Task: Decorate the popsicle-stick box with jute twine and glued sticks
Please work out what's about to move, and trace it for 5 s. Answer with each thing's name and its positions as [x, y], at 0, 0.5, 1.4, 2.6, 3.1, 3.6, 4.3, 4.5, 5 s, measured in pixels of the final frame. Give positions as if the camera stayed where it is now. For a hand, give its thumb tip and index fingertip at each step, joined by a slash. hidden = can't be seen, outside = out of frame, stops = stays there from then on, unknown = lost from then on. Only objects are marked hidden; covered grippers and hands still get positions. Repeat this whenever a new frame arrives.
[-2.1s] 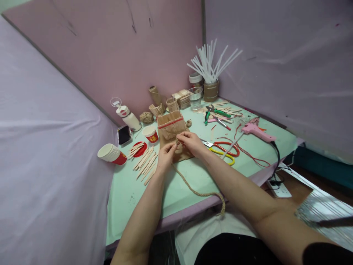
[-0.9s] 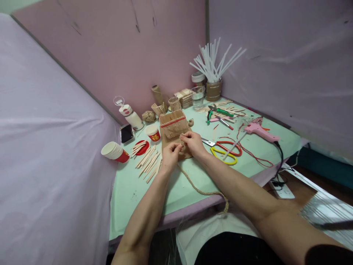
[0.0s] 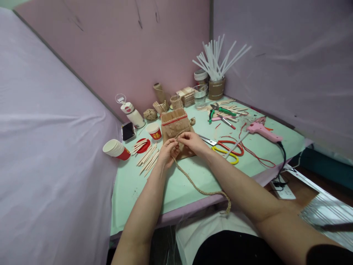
right hand: [177, 138]/[179, 141] [176, 143]/[178, 146] [180, 133]/[185, 136] [178, 139]/[179, 141] [179, 138]/[179, 140] [180, 137]/[180, 140] [179, 134]/[178, 137] [179, 132]/[178, 137] [180, 130]/[182, 137]

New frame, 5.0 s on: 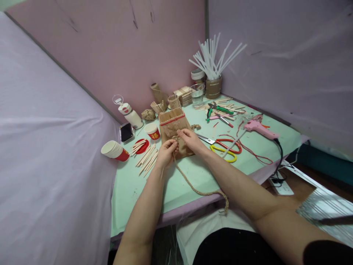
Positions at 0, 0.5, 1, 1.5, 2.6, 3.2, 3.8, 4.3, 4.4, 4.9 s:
right hand: [178, 130]/[180, 137] [178, 134]/[175, 130] [177, 138]/[176, 139] [179, 134]/[180, 136] [177, 136]/[179, 134] [177, 137]/[177, 138] [175, 138]/[175, 139] stops

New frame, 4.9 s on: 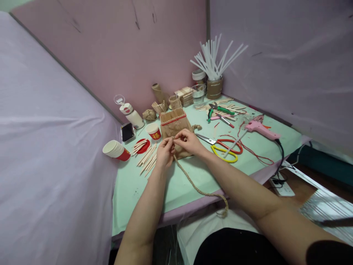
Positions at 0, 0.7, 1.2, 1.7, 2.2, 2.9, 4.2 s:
left hand: [174, 139]/[172, 140] [178, 142]/[173, 140] [177, 142]/[173, 140] [177, 142]/[174, 141] [177, 142]/[174, 140] [181, 144]/[182, 147] [178, 141]/[181, 142]
right hand: [175, 140]/[175, 140] [180, 132]/[182, 136] [178, 136]/[179, 136] [179, 139]/[180, 139] [178, 139]/[179, 139] [181, 134]/[183, 138] [179, 139]/[180, 137]

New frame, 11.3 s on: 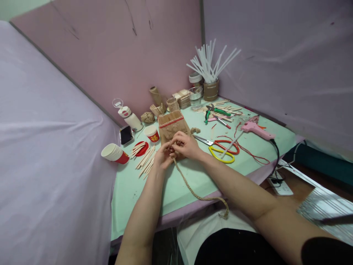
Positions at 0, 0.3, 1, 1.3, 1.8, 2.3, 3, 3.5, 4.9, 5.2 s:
left hand: [171, 143]/[170, 144] [172, 142]/[171, 143] [178, 145]/[178, 146] [180, 147]/[180, 149] [177, 144]/[178, 144] [176, 144]/[177, 145] [181, 146]/[181, 149] [179, 144]/[179, 145] [177, 144]/[177, 145] [176, 143]/[176, 144]
right hand: [173, 145]/[171, 146] [173, 144]/[172, 145] [177, 139]/[177, 141] [179, 136]/[179, 139] [176, 139]/[178, 141] [175, 142]/[176, 142] [179, 136]/[182, 140] [178, 139]/[179, 139] [178, 140]/[174, 139] [178, 139]/[177, 142]

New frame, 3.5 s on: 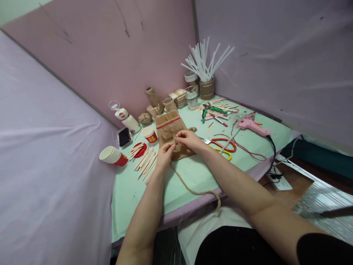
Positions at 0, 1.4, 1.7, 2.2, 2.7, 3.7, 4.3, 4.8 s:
right hand: [175, 139]/[176, 139] [175, 140]/[171, 140] [175, 139]/[175, 142] [174, 137]/[176, 140] [180, 134]/[178, 135] [176, 135]/[178, 139] [173, 139]/[174, 141] [173, 138]/[175, 142]

